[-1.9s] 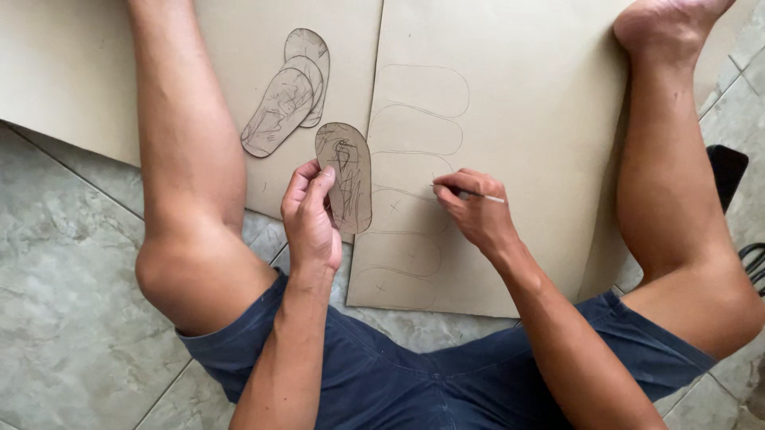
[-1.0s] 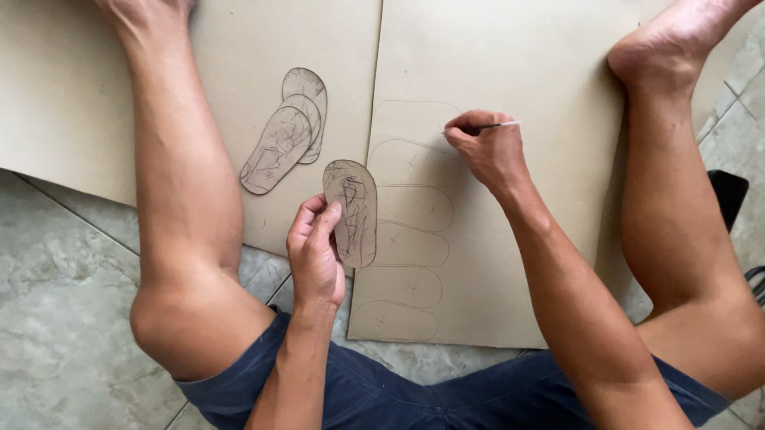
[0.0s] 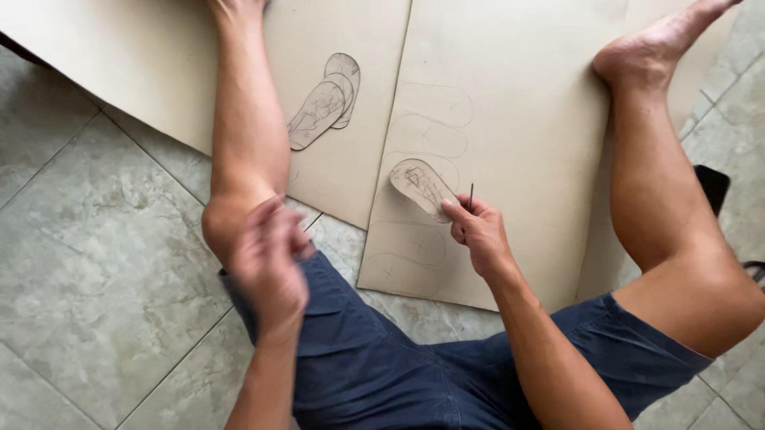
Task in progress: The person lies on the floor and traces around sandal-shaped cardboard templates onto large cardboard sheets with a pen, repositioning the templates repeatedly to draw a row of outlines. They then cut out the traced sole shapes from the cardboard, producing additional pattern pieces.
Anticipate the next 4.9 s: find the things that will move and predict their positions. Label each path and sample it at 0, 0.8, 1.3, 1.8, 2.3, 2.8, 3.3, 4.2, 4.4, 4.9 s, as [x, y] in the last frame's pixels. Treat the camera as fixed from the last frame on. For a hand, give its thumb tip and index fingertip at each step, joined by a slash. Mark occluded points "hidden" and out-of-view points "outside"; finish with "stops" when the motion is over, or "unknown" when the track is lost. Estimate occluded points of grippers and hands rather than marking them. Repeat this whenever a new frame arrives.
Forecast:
sandal-shaped cardboard template: [423, 189] outside outside [448, 81] [445, 96] [442, 96] [446, 95] [447, 94] [444, 98] [437, 118]
thin pen: [471, 199] outside outside [485, 70] [482, 92] [484, 94] [487, 88] [480, 87] [502, 75] [413, 66]
left hand: [280, 224]/[277, 210] outside unknown
right hand: [444, 197]/[444, 202] outside outside [471, 91]/[480, 71] [471, 116]/[480, 87] [473, 118]/[479, 91] [478, 114]/[481, 88] [480, 108]/[482, 88] [487, 66]/[492, 73] [411, 72]/[410, 85]

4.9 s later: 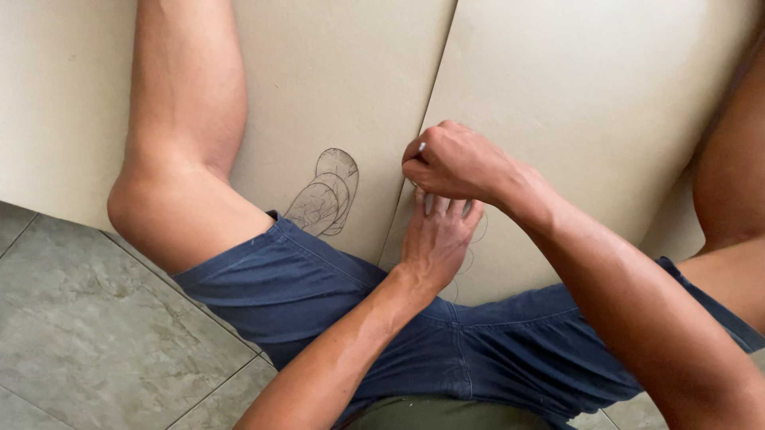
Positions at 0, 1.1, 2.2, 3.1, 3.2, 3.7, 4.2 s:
sandal-shaped cardboard template: [445, 193] [455, 175] [458, 178] [477, 135] stops
thin pen: [422, 149] hidden [567, 195] [533, 143] [530, 146] [527, 150] [550, 160]
left hand: [460, 227]/[476, 192] [488, 217]/[488, 208] [453, 195]/[465, 165] [437, 143]/[427, 119] [436, 143]/[427, 119] [436, 146]/[428, 121] [478, 189]/[498, 150]
right hand: [418, 163]/[416, 168] [410, 248]/[409, 205] [549, 194]/[533, 180] [509, 145]/[526, 134] [508, 150]/[526, 136] [508, 156]/[527, 134] [541, 119]/[542, 130]

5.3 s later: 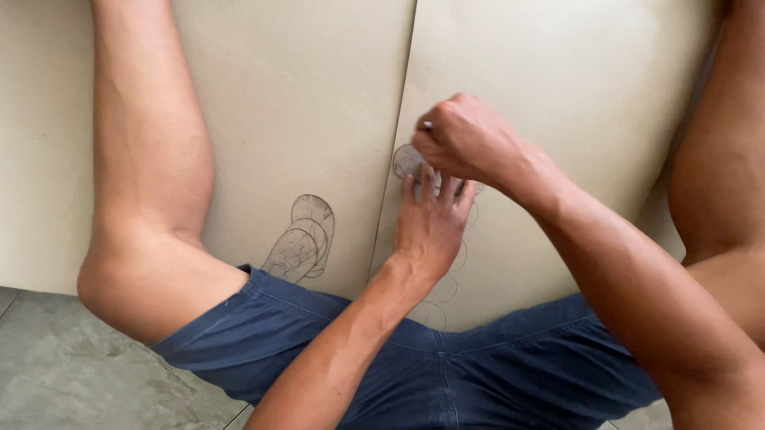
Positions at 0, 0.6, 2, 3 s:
sandal-shaped cardboard template: [433, 171] [440, 164] [419, 242] [407, 272]
thin pen: [427, 128] [434, 273] [479, 145] [493, 154]
left hand: [453, 212]/[467, 174] [461, 207]/[466, 202] [434, 193]/[449, 174] [409, 264]/[419, 256]
right hand: [425, 132]/[434, 146] [419, 244]/[414, 212] [473, 158]/[465, 150] [482, 165]/[469, 163]

